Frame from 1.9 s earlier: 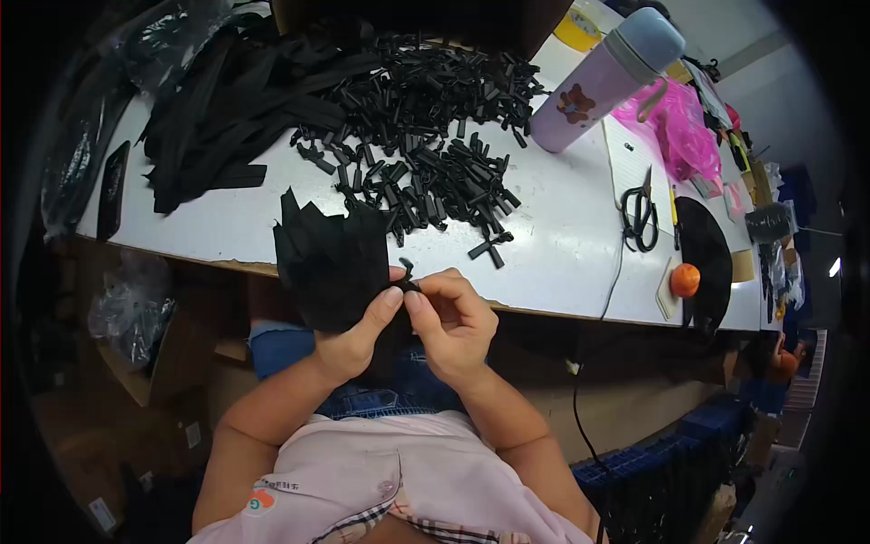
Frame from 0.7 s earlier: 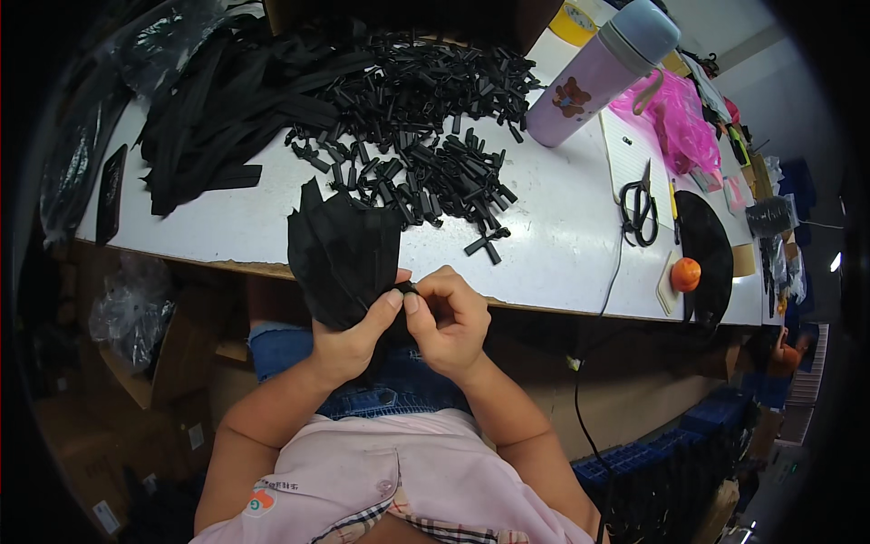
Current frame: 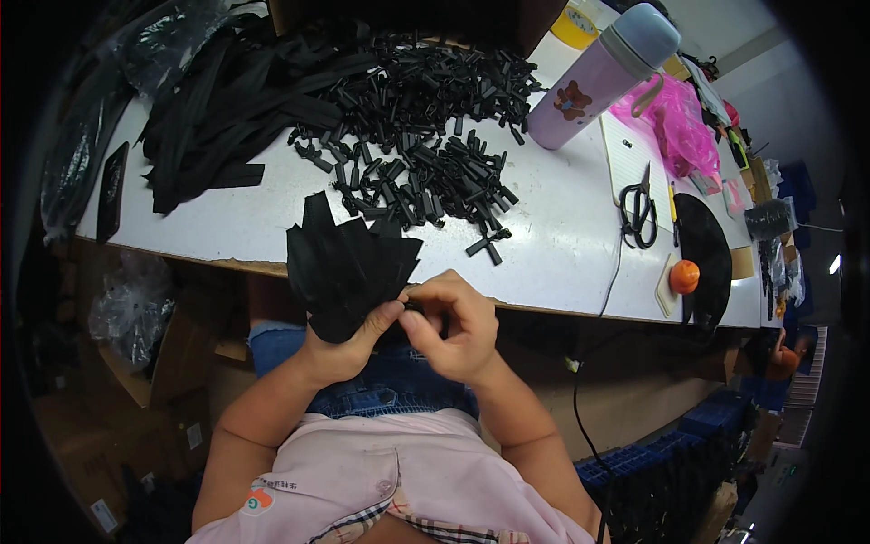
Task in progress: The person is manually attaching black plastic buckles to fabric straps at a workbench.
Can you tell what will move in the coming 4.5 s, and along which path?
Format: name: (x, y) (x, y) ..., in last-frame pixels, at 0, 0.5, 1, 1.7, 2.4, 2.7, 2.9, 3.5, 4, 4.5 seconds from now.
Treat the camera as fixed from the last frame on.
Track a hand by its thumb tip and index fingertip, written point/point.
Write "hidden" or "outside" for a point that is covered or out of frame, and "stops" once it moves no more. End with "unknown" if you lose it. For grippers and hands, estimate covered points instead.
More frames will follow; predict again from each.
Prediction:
bundle of black fabric straps: (348, 279) (340, 254) (360, 267) (344, 266) (364, 264) (359, 263) (339, 265) (355, 260) (353, 257) (348, 262)
small black plastic buckle: hidden hidden hidden hidden (414, 286) (409, 285) (407, 276) (408, 295) (406, 269) (404, 274)
left hand: (393, 305)/(398, 287) (384, 285)/(385, 268) (397, 326)/(400, 285) (382, 297)/(387, 283) (405, 296)/(406, 278) (403, 299)/(402, 280) (392, 291)/(384, 257) (395, 305)/(398, 268) (395, 296)/(399, 266) (391, 291)/(392, 260)
right hand: (408, 311)/(415, 299) (401, 312)/(412, 297) (398, 328)/(402, 312) (447, 231)/(447, 217) (422, 294)/(427, 287) (418, 294)/(423, 287) (406, 297)/(414, 290) (416, 305)/(418, 305) (410, 294)/(412, 298) (409, 293)/(417, 290)

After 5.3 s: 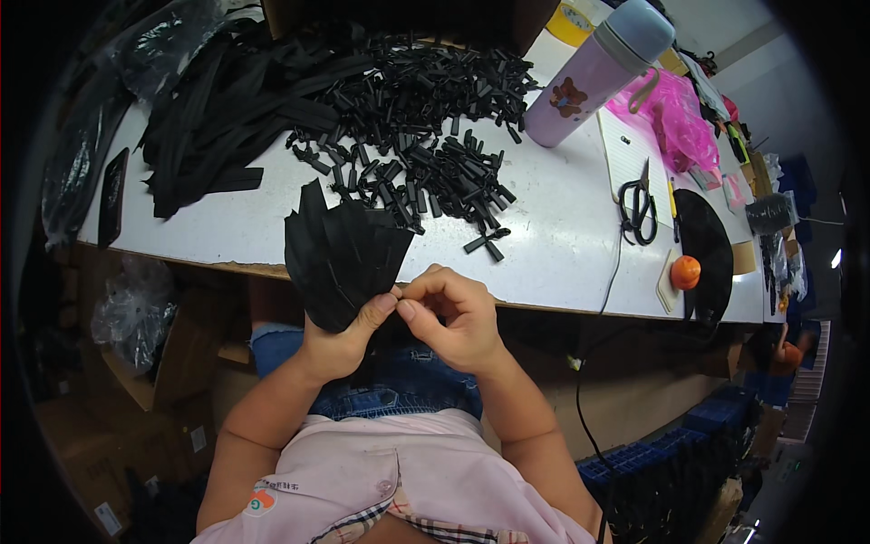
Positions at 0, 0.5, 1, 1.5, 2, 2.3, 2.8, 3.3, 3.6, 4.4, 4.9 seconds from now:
bundle of black fabric straps: (344, 268) (363, 266) (340, 307) (341, 262) (368, 267) (338, 264) (349, 266) (349, 269) (353, 267) (351, 250) (331, 273)
small black plastic buckle: hidden hidden hidden (432, 233) (409, 297) (406, 282) (407, 297) (406, 290) (408, 295) hidden hidden
left hand: (393, 299)/(392, 276) (397, 318)/(397, 285) (392, 318)/(389, 293) (383, 289)/(383, 270) (397, 303)/(400, 284) (389, 292)/(380, 259) (391, 307)/(391, 271) (389, 301)/(393, 270) (395, 299)/(396, 277) (383, 282)/(384, 273) (383, 322)/(376, 287)
right hand: (403, 310)/(408, 301) (397, 305)/(399, 277) (404, 303)/(400, 302) (432, 258)/(429, 242) (424, 299)/(416, 287) (412, 296)/(415, 280) (409, 304)/(414, 303) (408, 301)/(410, 300) (410, 303)/(408, 301) (394, 321)/(403, 291) (397, 312)/(391, 309)

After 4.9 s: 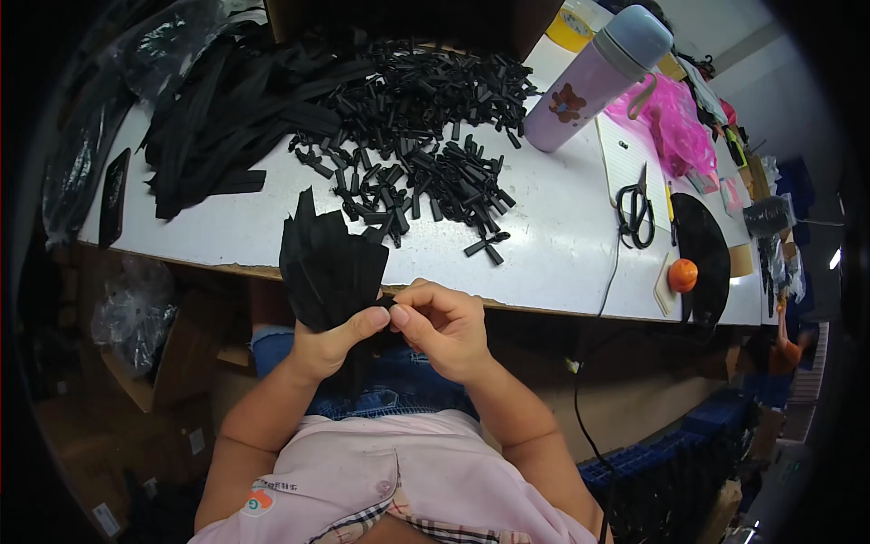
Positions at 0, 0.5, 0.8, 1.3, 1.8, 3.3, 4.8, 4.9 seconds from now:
bundle of black fabric straps: (333, 275) (317, 269) (333, 268) (358, 255) (364, 252) (349, 265) (351, 288) (351, 288)
small black plastic buckle: hidden hidden (414, 246) (411, 273) (416, 275) (408, 287) (413, 306) (413, 307)
left hand: (384, 323)/(377, 288) (361, 295)/(367, 278) (381, 292)/(373, 264) (401, 281)/(399, 260) (403, 279)/(404, 266) (397, 298)/(403, 272) (400, 323)/(401, 296) (400, 323)/(400, 297)
right hand: (398, 313)/(392, 311) (390, 274)/(398, 247) (424, 256)/(425, 248) (419, 275)/(420, 265) (427, 272)/(426, 266) (410, 299)/(416, 294) (412, 316)/(418, 301) (413, 317)/(420, 301)

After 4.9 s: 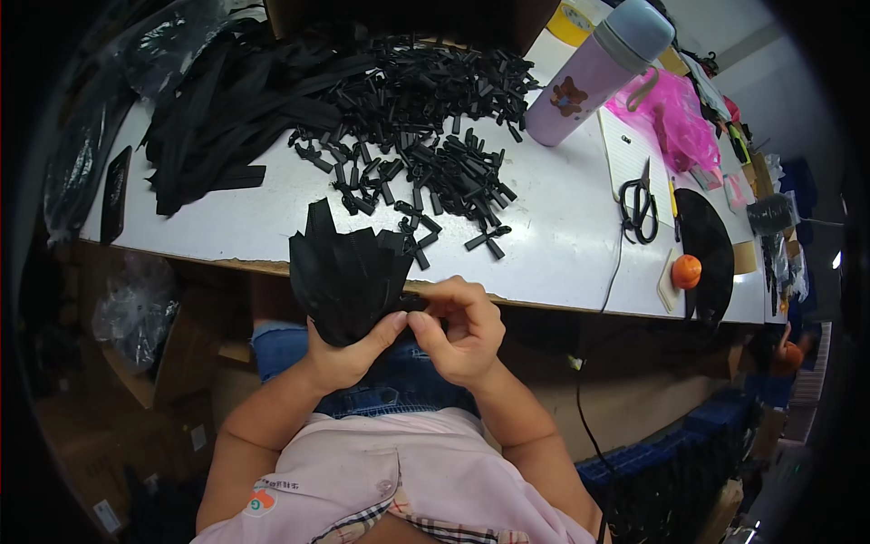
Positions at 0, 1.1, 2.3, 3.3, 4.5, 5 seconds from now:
bundle of black fabric straps: (348, 283) (330, 280) (349, 276) (331, 271) (335, 259) (359, 267)
small black plastic buckle: (427, 241) (427, 241) (402, 287) (399, 281) (397, 294) hidden
left hand: (398, 318)/(398, 291) (380, 331)/(376, 294) (391, 305)/(390, 286) (383, 297)/(378, 272) (380, 293)/(384, 283) (391, 305)/(390, 287)
right hand: (410, 311)/(417, 295) (394, 324)/(392, 319) (413, 301)/(414, 292) (401, 303)/(406, 289) (405, 303)/(408, 296) (383, 305)/(392, 273)

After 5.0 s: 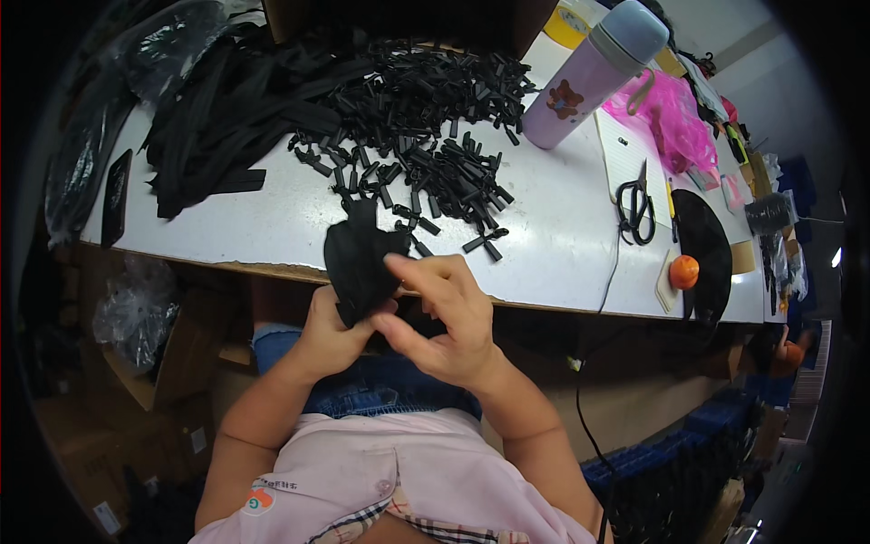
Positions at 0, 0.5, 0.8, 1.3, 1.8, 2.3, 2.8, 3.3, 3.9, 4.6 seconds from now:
bundle of black fabric straps: (362, 269) (333, 283) (315, 271) (334, 269) (359, 274) (350, 271) (329, 274) (348, 265) (348, 274) (361, 274)
small black plastic buckle: (421, 249) (421, 249) (410, 263) (390, 287) (410, 305) (405, 295) (398, 271) (401, 291) (405, 299) hidden
left hand: (393, 307)/(392, 289) (383, 312)/(376, 286) (368, 293)/(364, 281) (382, 297)/(378, 278) (397, 311)/(397, 287) (393, 308)/(394, 283) (386, 300)/(386, 276) (390, 303)/(397, 281) (390, 305)/(393, 285) (397, 321)/(397, 287)
right hand: (386, 306)/(395, 274) (398, 308)/(394, 308) (389, 261)/(392, 255) (410, 303)/(403, 295) (421, 297)/(412, 295) (414, 298)/(414, 287) (404, 300)/(410, 291) (403, 305)/(404, 304) (404, 310)/(407, 303) (401, 300)/(403, 283)

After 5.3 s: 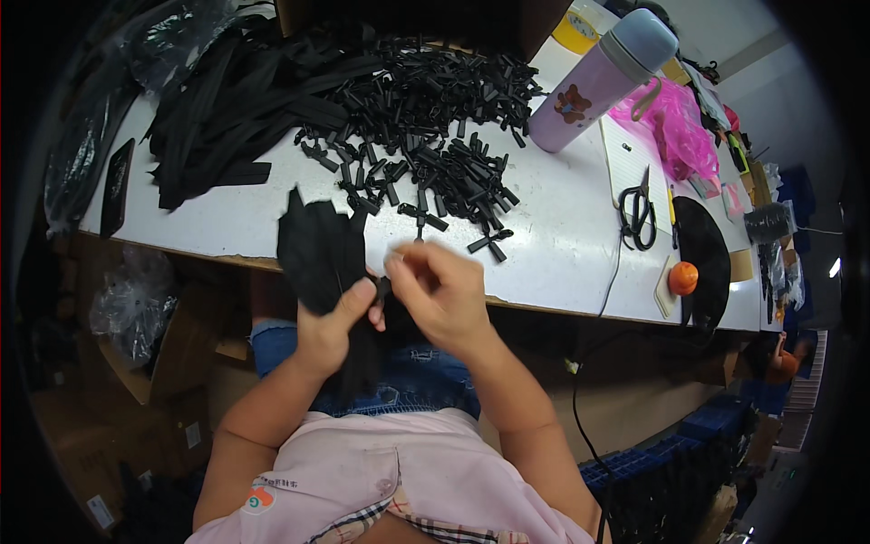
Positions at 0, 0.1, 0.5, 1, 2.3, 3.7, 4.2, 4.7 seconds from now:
bundle of black fabric straps: (325, 264) (336, 256) (346, 253) (350, 253) (348, 258) (327, 248) (349, 270) (342, 262)
left hand: (367, 285)/(372, 276) (370, 276)/(380, 270) (386, 285)/(384, 266) (398, 280)/(396, 262) (394, 295)/(392, 267) (380, 275)/(385, 266) (393, 323)/(391, 294) (377, 292)/(384, 281)
right hand: (394, 268)/(396, 257) (397, 221)/(404, 203) (425, 224)/(430, 222) (409, 281)/(405, 268) (417, 293)/(418, 288) (391, 351)/(395, 332) (413, 319)/(411, 317) (409, 293)/(415, 269)

